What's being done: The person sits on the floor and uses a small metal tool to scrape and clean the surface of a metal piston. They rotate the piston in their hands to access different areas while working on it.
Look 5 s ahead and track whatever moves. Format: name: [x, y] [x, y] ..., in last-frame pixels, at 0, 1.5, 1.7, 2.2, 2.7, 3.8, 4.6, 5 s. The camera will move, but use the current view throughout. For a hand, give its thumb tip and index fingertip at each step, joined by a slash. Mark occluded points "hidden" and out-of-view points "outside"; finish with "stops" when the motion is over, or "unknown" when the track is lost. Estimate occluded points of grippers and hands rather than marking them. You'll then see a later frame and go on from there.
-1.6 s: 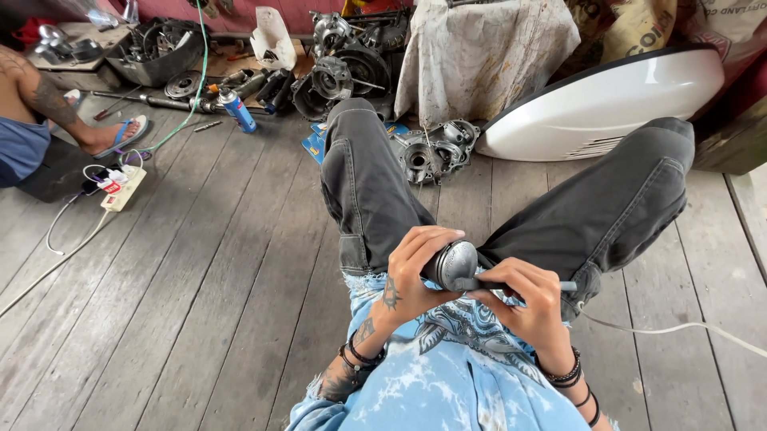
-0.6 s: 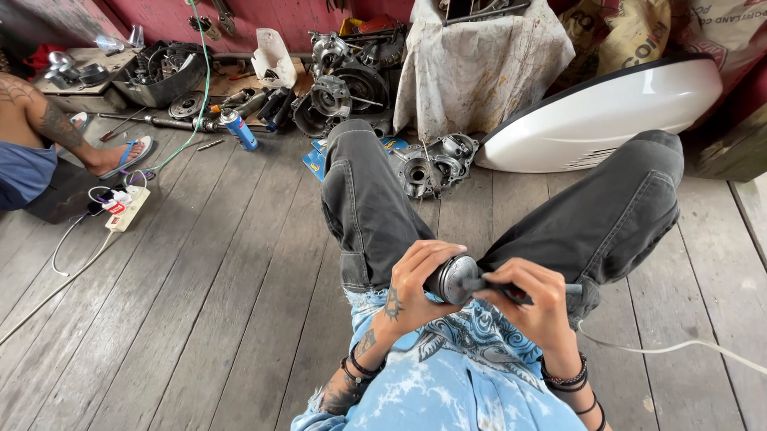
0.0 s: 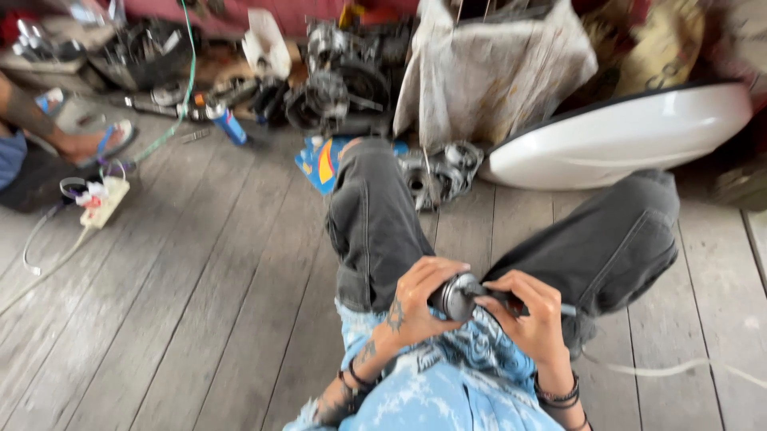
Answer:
round metal piston: [455, 296] [497, 245] [473, 252] [458, 268] [455, 275] [450, 243] [459, 259] [466, 267]
flat metal scraper tool: [515, 300] [566, 259] [557, 257] [545, 266] [526, 283] [521, 246] [529, 257] [535, 275]
left hand: [477, 313]/[468, 268] [511, 267]/[512, 214] [494, 268]/[487, 218] [483, 298]/[470, 236] [478, 300]/[468, 244] [475, 254]/[458, 213] [478, 265]/[470, 230] [483, 283]/[476, 235]
right hand: [477, 300]/[490, 293] [523, 253]/[538, 251] [507, 258]/[523, 250] [501, 258]/[515, 253] [475, 291]/[486, 278] [473, 242]/[481, 237] [478, 252]/[485, 249] [485, 273]/[496, 265]

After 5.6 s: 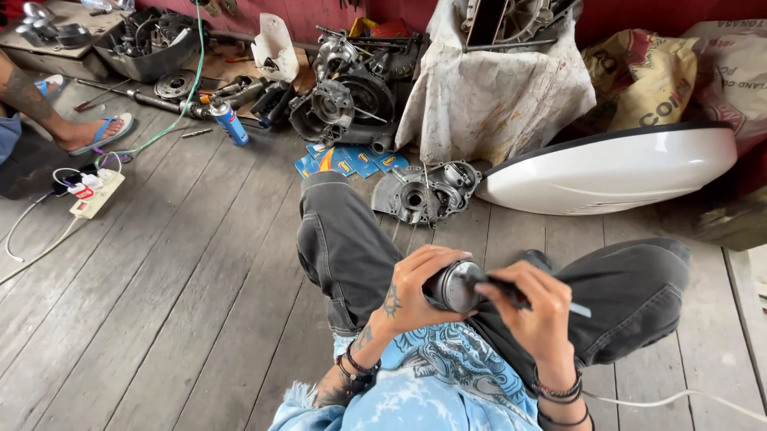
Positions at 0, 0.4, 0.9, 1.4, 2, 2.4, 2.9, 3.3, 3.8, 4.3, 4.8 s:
round metal piston: [455, 287] [450, 285] [450, 294] [457, 271] [449, 271] [446, 267] [445, 275] [440, 274] [446, 282] [447, 282] [442, 276]
flat metal scraper tool: [526, 295] [524, 299] [525, 298] [524, 292] [510, 298] [503, 305] [505, 303] stops
left hand: [480, 309]/[467, 256] [476, 311]/[462, 253] [474, 321]/[462, 265] [483, 291]/[466, 242] [471, 278]/[460, 243] [466, 269]/[455, 241] [461, 278]/[457, 250] [455, 278]/[449, 246] [465, 289]/[458, 254] [467, 293]/[456, 255] [462, 283]/[450, 249]
right hand: [478, 287]/[489, 278] [474, 295]/[486, 289] [481, 287]/[493, 284] [499, 277]/[492, 273] [469, 289]/[468, 289] [465, 296]/[466, 295] [464, 292]/[466, 292] [465, 286]/[466, 287] stops

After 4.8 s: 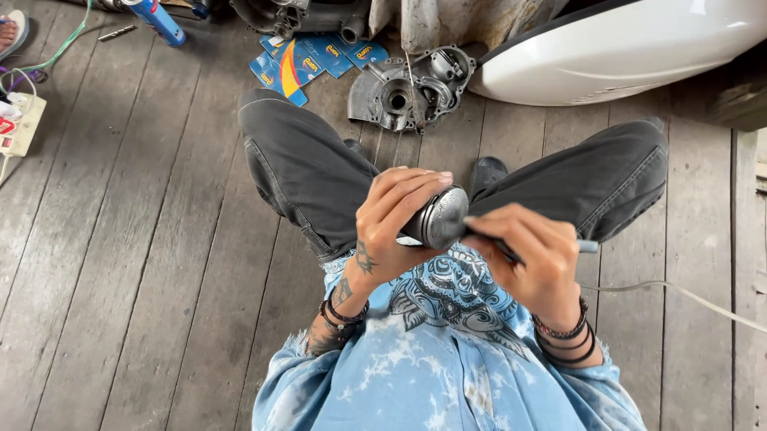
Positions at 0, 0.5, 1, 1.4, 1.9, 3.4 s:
flat metal scraper tool: [519, 238] [523, 247] [524, 243] [512, 260] [521, 254] [521, 254]
left hand: [463, 223]/[448, 184] [467, 224]/[454, 189] [466, 222]/[457, 190] [472, 226]/[459, 191] [463, 243]/[448, 192] [461, 284]/[439, 182]
right hand: [461, 227]/[461, 225] [465, 241]/[466, 240] [470, 240]/[472, 238] [466, 257]/[468, 254] [483, 245]/[484, 243] [491, 248]/[498, 241]

